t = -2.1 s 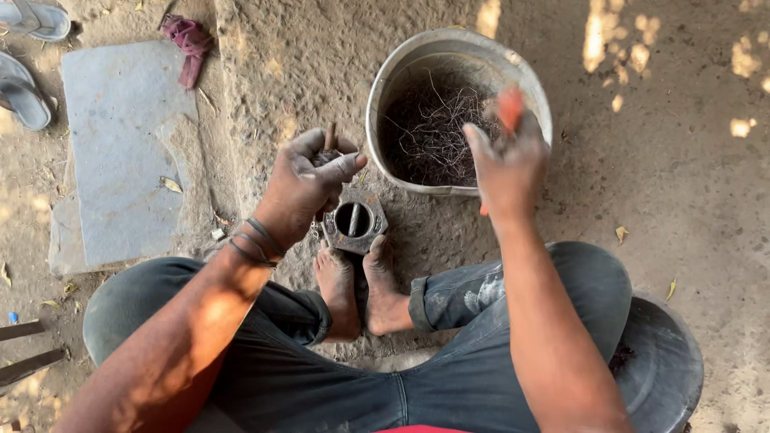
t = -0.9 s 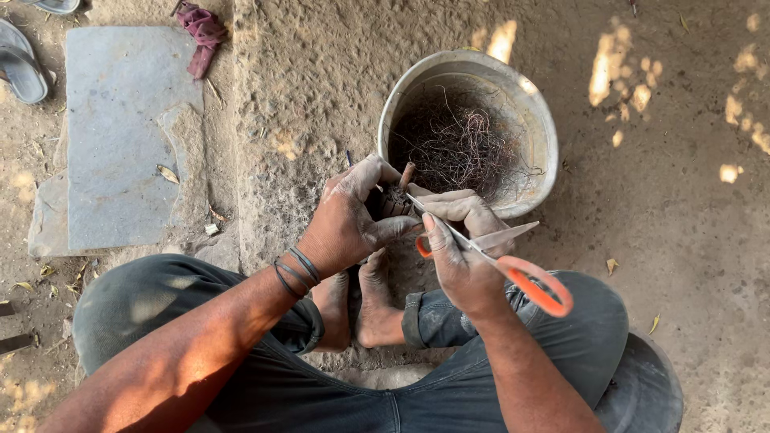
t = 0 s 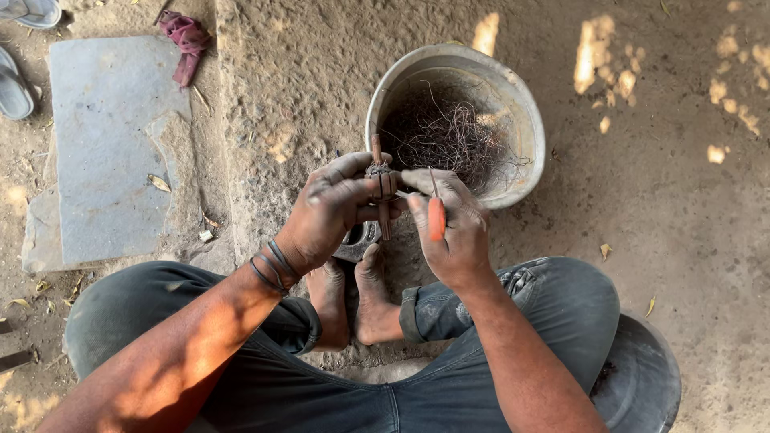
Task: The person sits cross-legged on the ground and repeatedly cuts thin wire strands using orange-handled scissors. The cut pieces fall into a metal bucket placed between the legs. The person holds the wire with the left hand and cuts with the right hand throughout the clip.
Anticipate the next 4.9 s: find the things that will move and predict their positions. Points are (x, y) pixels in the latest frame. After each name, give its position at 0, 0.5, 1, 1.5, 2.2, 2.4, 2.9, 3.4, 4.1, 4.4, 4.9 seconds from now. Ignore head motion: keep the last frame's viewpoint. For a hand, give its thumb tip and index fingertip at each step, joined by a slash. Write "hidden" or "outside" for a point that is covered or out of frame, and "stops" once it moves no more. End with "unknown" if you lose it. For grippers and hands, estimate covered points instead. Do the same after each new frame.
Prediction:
orange-handled scissors: (436, 209) (441, 205) (477, 215) (493, 226) (447, 254) (471, 232) (463, 225) (460, 236) (524, 213) (529, 210) (512, 202)
small motor rotor with shaft: (381, 183) (375, 171) (386, 185) (382, 186) (380, 192) (383, 191) (393, 210) (387, 178) (398, 199) (402, 202) (402, 215)
left hand: (375, 182)/(389, 161) (373, 170)/(373, 150) (399, 204)/(392, 161) (398, 203)/(387, 175) (401, 209)/(382, 185) (392, 197)/(392, 179) (404, 210)/(410, 196) (378, 177)/(385, 158) (408, 220)/(397, 184) (412, 226)/(402, 195) (415, 236)/(411, 203)
right hand: (413, 195)/(410, 182) (411, 200)/(416, 195) (454, 185)/(441, 184) (428, 200)/(421, 195) (411, 194)/(411, 196) (441, 197)/(429, 179) (416, 202)/(425, 209) (425, 202)/(433, 206) (496, 179)/(496, 184) (503, 171)/(495, 178) (487, 177)/(485, 210)

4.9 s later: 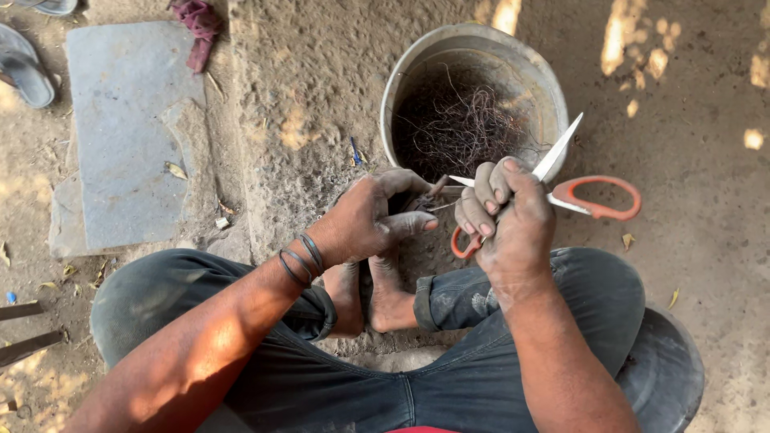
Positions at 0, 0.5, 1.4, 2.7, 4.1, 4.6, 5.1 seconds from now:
orange-handled scissors: (535, 192) (541, 193) (481, 213) (481, 201) (505, 194) (486, 190) (503, 206)
small motor rotor with shaft: (419, 204) (400, 183) (385, 167) (408, 198) (399, 184) (371, 164) (358, 141)
left hand: (432, 226)/(428, 192) (390, 166)/(417, 158) (376, 149)/(389, 136) (422, 188)/(421, 184) (389, 176)/(409, 161) (350, 150)/(392, 144) (366, 137)/(356, 125)
right hand: (509, 166)/(506, 200) (531, 165)/(504, 146) (439, 186)/(434, 183) (445, 175)/(440, 179) (473, 155)/(472, 159) (452, 156)/(455, 159) (467, 171)/(460, 169)

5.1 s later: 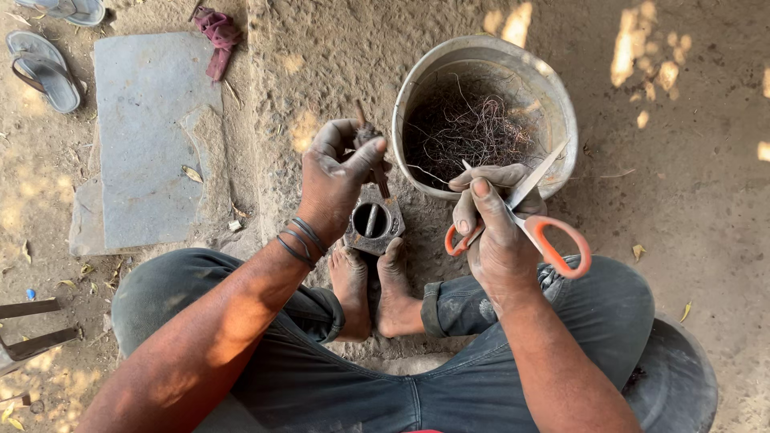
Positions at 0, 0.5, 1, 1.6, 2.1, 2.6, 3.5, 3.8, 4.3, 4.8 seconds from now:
orange-handled scissors: (511, 212) (485, 208) (496, 198) (500, 203) (497, 204) (485, 202) (486, 210) (510, 209) (477, 212) (478, 202)
small motor rotor with shaft: (371, 147) (402, 170) (415, 183) (412, 178) (416, 182) (393, 175) (385, 156) (393, 163) (411, 188) (407, 191)
left hand: (378, 143)/(368, 132) (415, 178)/(406, 158) (414, 179)/(422, 173) (417, 180)/(417, 162) (421, 189)/(421, 166) (393, 162)/(412, 171) (383, 157)/(387, 136) (398, 168)/(398, 144) (414, 187)/(419, 168) (411, 201)/(416, 176)
right hand: (477, 177)/(470, 175) (451, 179)/(447, 183) (467, 170)/(461, 171) (467, 174)/(464, 179) (461, 173)/(455, 178) (446, 180)/(442, 167) (454, 181)/(452, 184) (476, 182)/(473, 163) (444, 180)/(443, 181) (439, 173)/(440, 181)

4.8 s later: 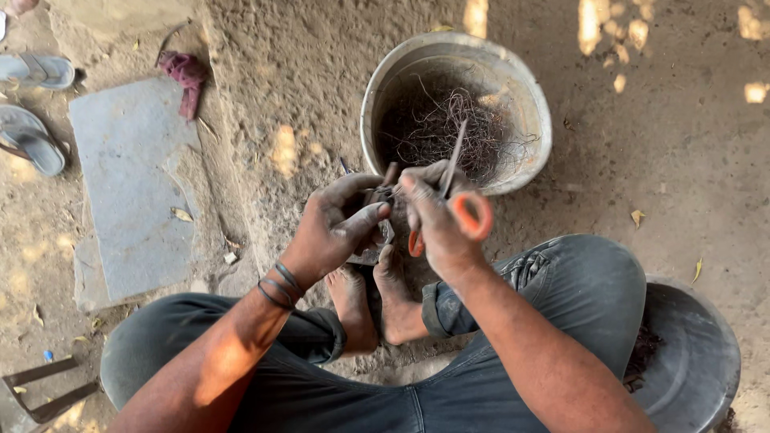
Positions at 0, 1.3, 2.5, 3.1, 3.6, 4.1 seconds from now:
orange-handled scissors: (450, 202) (408, 237) (617, 160) (435, 152) (528, 142) (426, 199)
small motor rotor with shaft: (380, 202) (354, 195) (363, 188) (358, 181) (365, 178) (331, 169)
left hand: (385, 212)/(387, 185) (335, 181)/(372, 178) (372, 192)/(370, 178) (357, 188)/(364, 168) (356, 182)/(374, 156) (329, 175)/(337, 145)
right hand: (406, 180)/(409, 188) (383, 207)/(387, 185) (588, 108)/(577, 139) (430, 152)/(436, 146) (473, 128)/(470, 135) (384, 207)/(392, 202)

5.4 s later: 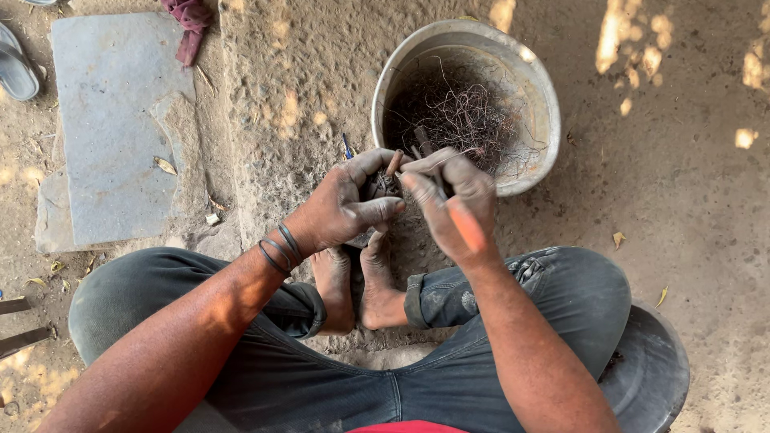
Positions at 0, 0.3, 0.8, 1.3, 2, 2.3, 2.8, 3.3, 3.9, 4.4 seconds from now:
orange-handled scissors: (448, 195) (459, 197) (454, 213) (487, 213) (449, 193) (441, 200) (470, 206) (451, 197) (428, 201) (422, 188)
small motor rotor with shaft: (384, 186) (366, 177) (340, 144) (353, 153) (371, 171) (338, 150) (356, 139) (380, 177) (374, 187) (372, 179)
left hand: (397, 201)/(407, 166) (362, 155)/(398, 156) (336, 133)/(357, 121) (370, 139)/(368, 136) (378, 150)/(394, 152) (317, 120)/(350, 120) (358, 132)/(358, 114) (368, 157)/(396, 159) (370, 167)/(397, 160) (372, 167)/(390, 153)
right hand: (409, 176)/(411, 172) (419, 167)/(419, 169) (415, 182)/(423, 191) (447, 181)/(453, 191) (413, 167)/(412, 167) (404, 176)/(406, 186) (439, 175)/(431, 181) (413, 179)/(416, 166) (388, 177)/(393, 180) (392, 168)/(395, 173)

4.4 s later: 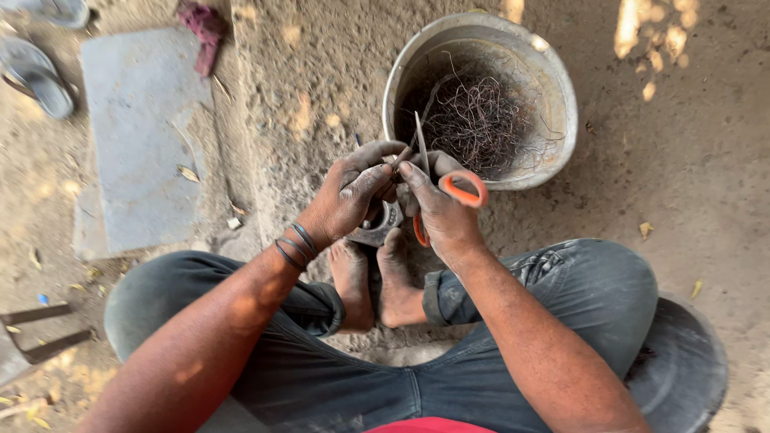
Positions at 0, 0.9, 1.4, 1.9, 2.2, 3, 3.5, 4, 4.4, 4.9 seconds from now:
orange-handled scissors: (436, 185) (481, 181) (483, 169) (439, 191) (485, 188) (465, 164) (457, 154) (445, 167) (561, 139) (579, 170)
small motor rotor with shaft: (385, 178) (367, 135) (378, 165) (346, 131) (368, 137) (361, 146) (357, 151) (278, 127) (378, 191) (390, 162)
left hand: (385, 167)/(402, 152) (374, 142)/(364, 113) (368, 157)/(394, 145) (345, 128)/(346, 107) (383, 148)/(365, 113) (413, 209)/(442, 179) (371, 161)/(358, 164) (294, 104)/(298, 122) (398, 196)/(384, 196) (393, 185)/(404, 133)
right hand: (404, 166)/(407, 171) (450, 160)/(447, 165) (468, 145)/(457, 141) (408, 171)/(406, 184) (450, 161)/(445, 180) (404, 205)/(398, 178) (431, 162)/(463, 166) (406, 152)/(404, 154) (545, 107)/(539, 110) (549, 148)/(549, 123)

